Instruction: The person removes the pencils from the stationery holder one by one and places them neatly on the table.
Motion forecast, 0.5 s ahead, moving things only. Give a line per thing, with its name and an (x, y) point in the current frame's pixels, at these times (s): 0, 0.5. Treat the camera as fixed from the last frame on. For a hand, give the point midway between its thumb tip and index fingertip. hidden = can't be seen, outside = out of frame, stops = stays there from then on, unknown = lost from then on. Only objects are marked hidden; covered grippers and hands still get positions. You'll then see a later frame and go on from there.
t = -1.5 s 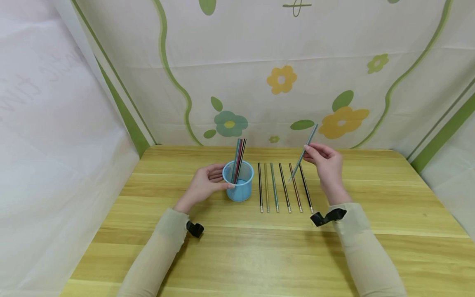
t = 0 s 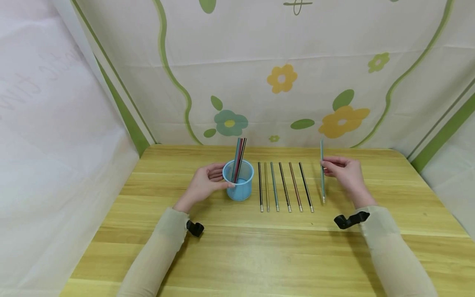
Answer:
teal pencil: (323, 171) (321, 184)
right hand: (324, 161) (321, 172)

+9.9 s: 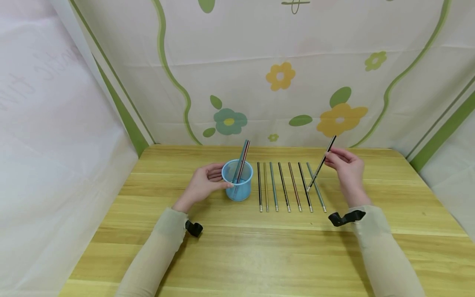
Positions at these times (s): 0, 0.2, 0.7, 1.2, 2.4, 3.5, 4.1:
black pencil: hidden (327, 167) (336, 176) (332, 180) (326, 186) stops

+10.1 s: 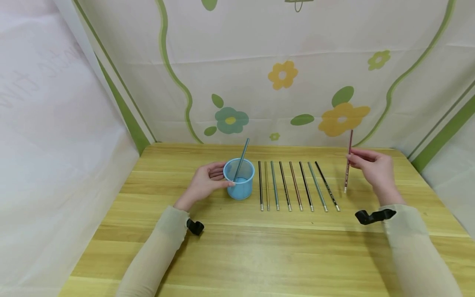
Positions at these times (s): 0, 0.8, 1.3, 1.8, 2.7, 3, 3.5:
red striped pencil: (348, 162) (345, 181) (342, 184) stops
right hand: (351, 152) (344, 172) (339, 176) (339, 176) (339, 174) (345, 170) (340, 164)

